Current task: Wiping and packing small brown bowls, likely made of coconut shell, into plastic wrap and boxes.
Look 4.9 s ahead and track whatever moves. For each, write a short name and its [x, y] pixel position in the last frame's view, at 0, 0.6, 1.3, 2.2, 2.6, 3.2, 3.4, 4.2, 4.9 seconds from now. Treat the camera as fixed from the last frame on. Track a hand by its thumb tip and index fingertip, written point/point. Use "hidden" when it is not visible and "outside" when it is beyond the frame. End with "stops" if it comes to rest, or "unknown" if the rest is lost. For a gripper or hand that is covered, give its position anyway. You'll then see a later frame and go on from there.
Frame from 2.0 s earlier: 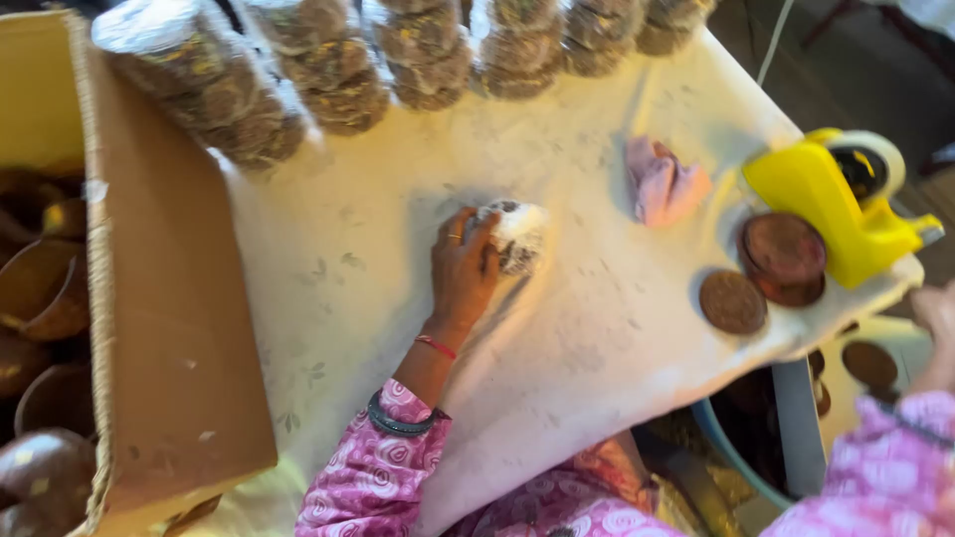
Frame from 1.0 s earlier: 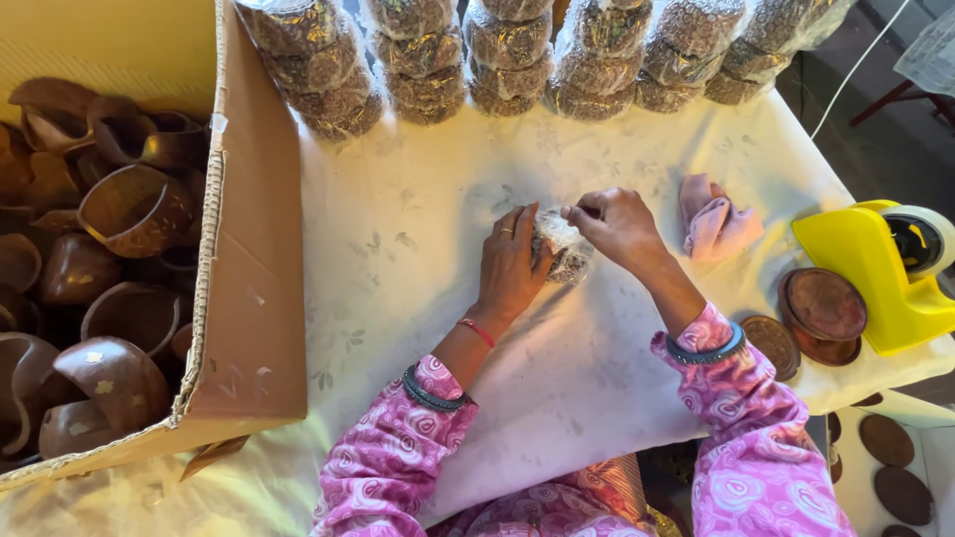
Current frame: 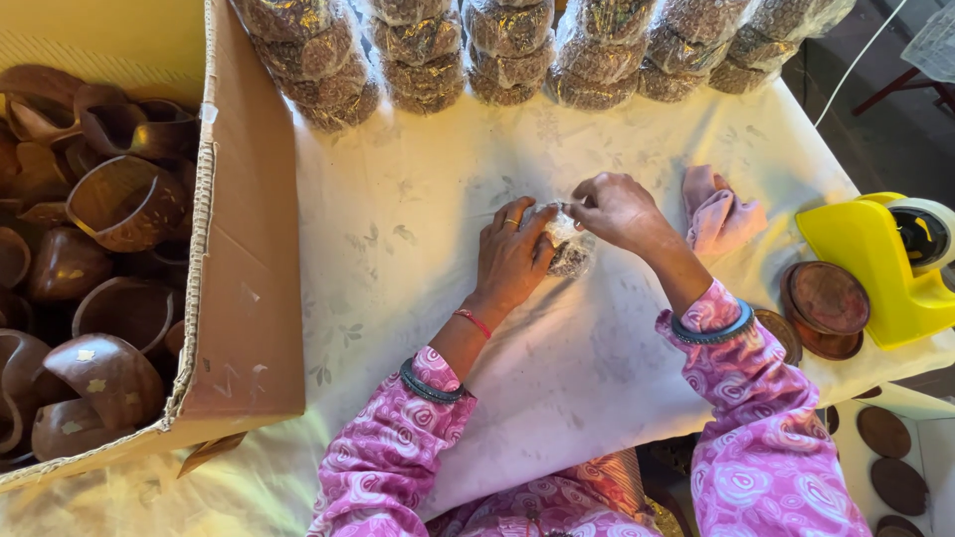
right hand: [571, 212]/[581, 212] [573, 230]/[578, 223] [574, 239]/[583, 232] [577, 236]/[586, 233] [579, 237]/[585, 234] [575, 239]/[590, 233] [575, 240]/[595, 231] [600, 216]/[596, 231] [596, 216]/[593, 219]

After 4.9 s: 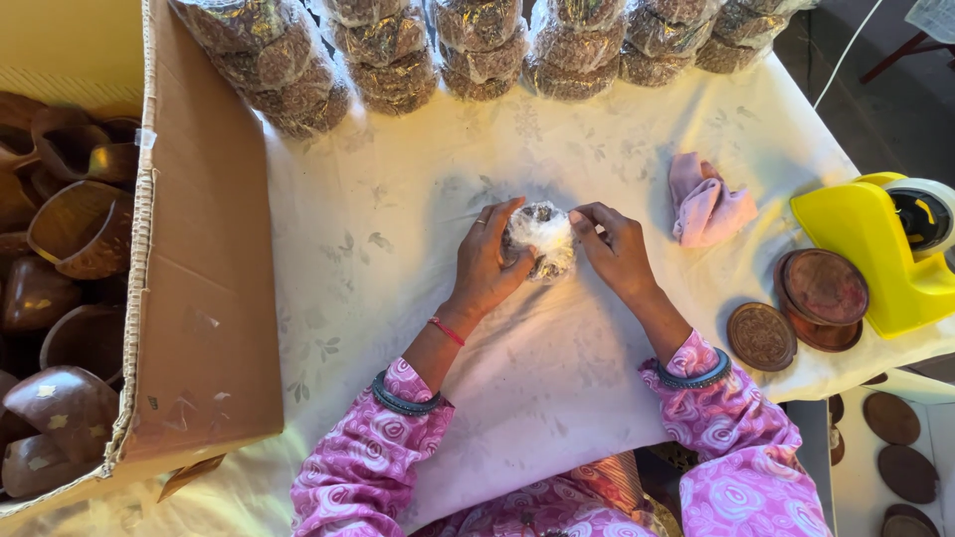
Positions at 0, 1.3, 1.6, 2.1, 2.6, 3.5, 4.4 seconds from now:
bubble-wrapped brown bowl: [540, 240] [533, 264] [531, 266] [524, 271] [523, 273] [521, 273] [520, 253]
left hand: [529, 249]/[521, 198] [513, 238]/[526, 228] [502, 234]/[513, 235] [509, 232]/[512, 236] [515, 234]/[517, 227] [513, 228]/[522, 219] [482, 210]/[495, 210]
right hand: [575, 215]/[574, 217] [567, 231]/[556, 235] [557, 234]/[555, 222] [538, 258]/[524, 240] [532, 277]/[520, 237] [530, 278]/[522, 241] [530, 282]/[529, 219]

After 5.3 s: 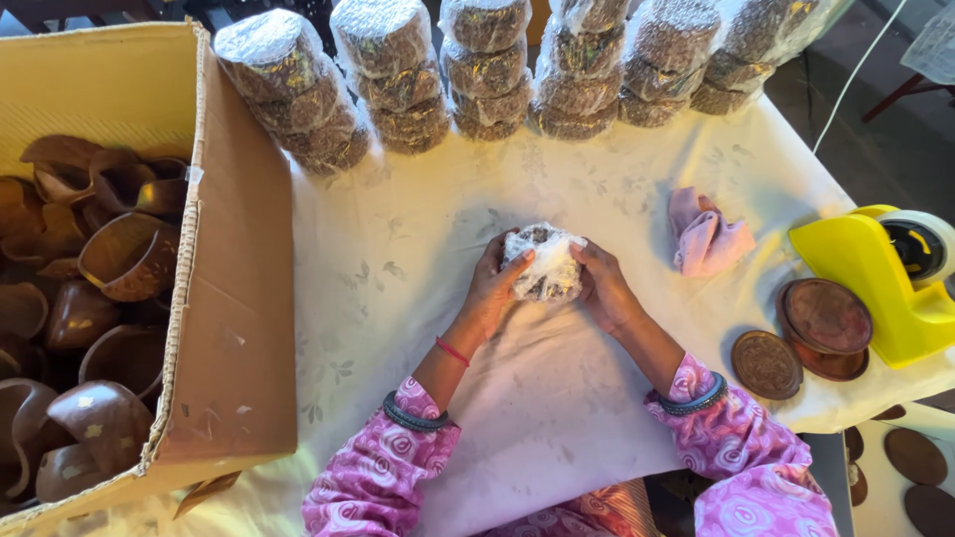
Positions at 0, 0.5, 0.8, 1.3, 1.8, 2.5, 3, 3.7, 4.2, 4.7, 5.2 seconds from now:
bubble-wrapped brown bowl: [543, 263] [541, 266] [579, 224] [741, 1] outside outside outside outside stops
pink wiping cloth: [707, 236] [707, 236] [707, 236] [707, 236] [707, 236] [707, 236] [707, 236] [707, 236] [693, 219] [512, 423] [540, 263]
left hand: [527, 253]/[521, 231] [516, 247]/[518, 234] [514, 246]/[520, 235] [530, 262]/[532, 245] [538, 271]/[541, 255] [540, 272]/[544, 256] [542, 272]/[547, 262] [550, 307]/[555, 290] [585, 426]/[592, 391] [466, 324]/[460, 295] [416, 308]/[421, 292]
right hand: [576, 246]/[560, 237] [562, 250]/[549, 256] [609, 208]/[597, 206] outside outside [666, 19]/outside [660, 17]/outside [628, 270]/[640, 232] [675, 255]/[682, 227] [510, 449]/[488, 435] [570, 240]/[570, 225]

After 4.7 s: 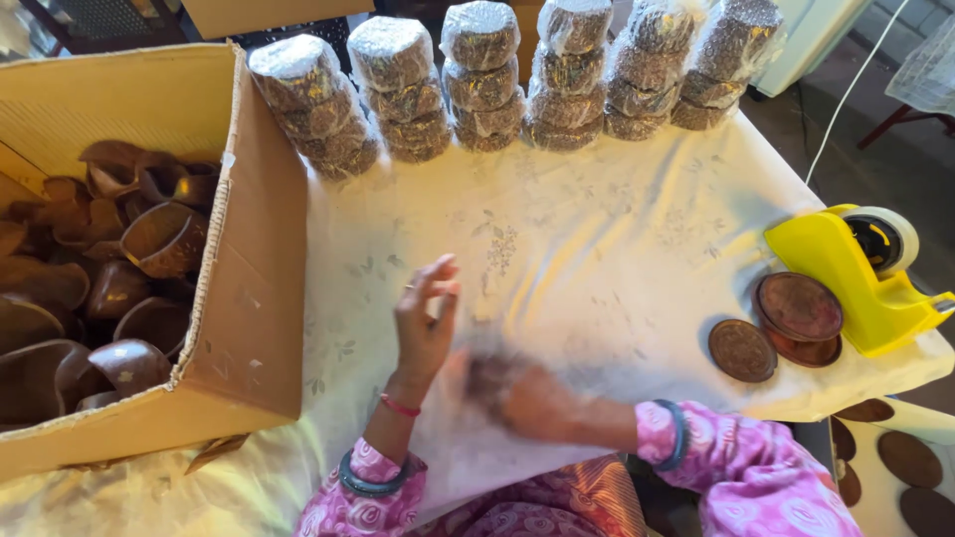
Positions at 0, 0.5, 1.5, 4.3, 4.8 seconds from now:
pink wiping cloth: [492, 380] [525, 245] stops
left hand: [453, 285]/[448, 259] [412, 279]/[418, 266] [263, 181]/[234, 119] unknown
right hand: [491, 409]/[471, 394] [551, 226]/[553, 214] [544, 262]/[544, 243] stops

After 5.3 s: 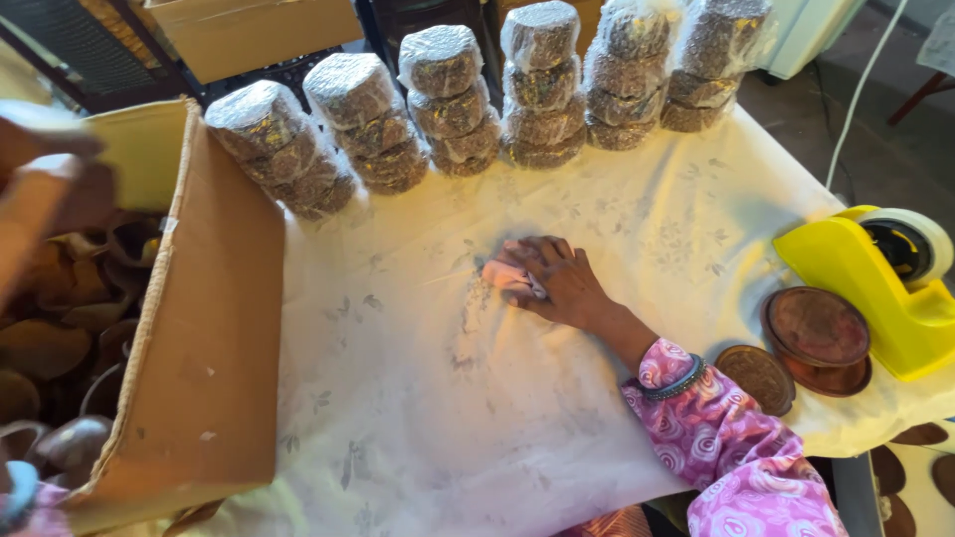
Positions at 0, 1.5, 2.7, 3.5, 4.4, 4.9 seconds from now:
pink wiping cloth: [509, 272] [528, 286] [513, 312] [510, 288] [516, 288] [520, 309]
brown coconut shell bowl: [67, 179] [512, 266] [505, 276] [497, 287] stops
left hand: [91, 182]/[54, 205] [496, 265]/[497, 234] [494, 268]/[501, 237] [477, 254]/[510, 250] [481, 262]/[497, 238] [473, 259]/[497, 239]
right hand: [514, 304]/[511, 248] [515, 285]/[512, 278] [517, 292]/[506, 286] [510, 297]/[507, 278] [522, 292]/[509, 266] [525, 303]/[511, 290]

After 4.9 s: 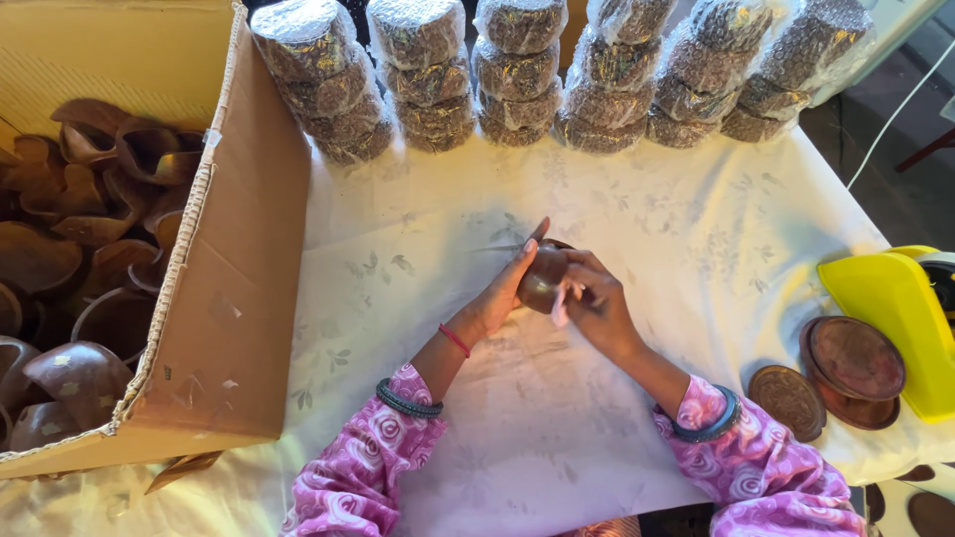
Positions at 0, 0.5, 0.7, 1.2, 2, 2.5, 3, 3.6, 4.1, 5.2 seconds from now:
pink wiping cloth: [564, 303] [545, 312] [560, 301] [541, 304] [547, 298] [555, 286] [554, 288] [554, 287] [562, 277] [589, 272]
brown coconut shell bowl: [546, 276] [543, 275] [552, 268] [544, 272] [545, 280] [539, 287] [537, 291] [539, 294] [538, 276] [553, 284]
left hand: [529, 244]/[548, 225] [534, 246]/[555, 230] [543, 252]/[544, 219] [537, 247]/[559, 232] [539, 251]/[559, 234] [532, 243]/[552, 234] [537, 250]/[555, 236] [545, 260]/[554, 235] [528, 245]/[542, 228] [559, 281]/[563, 237]
right hand: [569, 297]/[558, 282] [563, 306]/[551, 288] [570, 286]/[557, 266] [561, 305]/[543, 282] [560, 309]/[541, 293] [562, 301]/[549, 263] [562, 298]/[553, 259] [562, 298]/[556, 253] [574, 287]/[573, 254] [593, 262]/[582, 237]

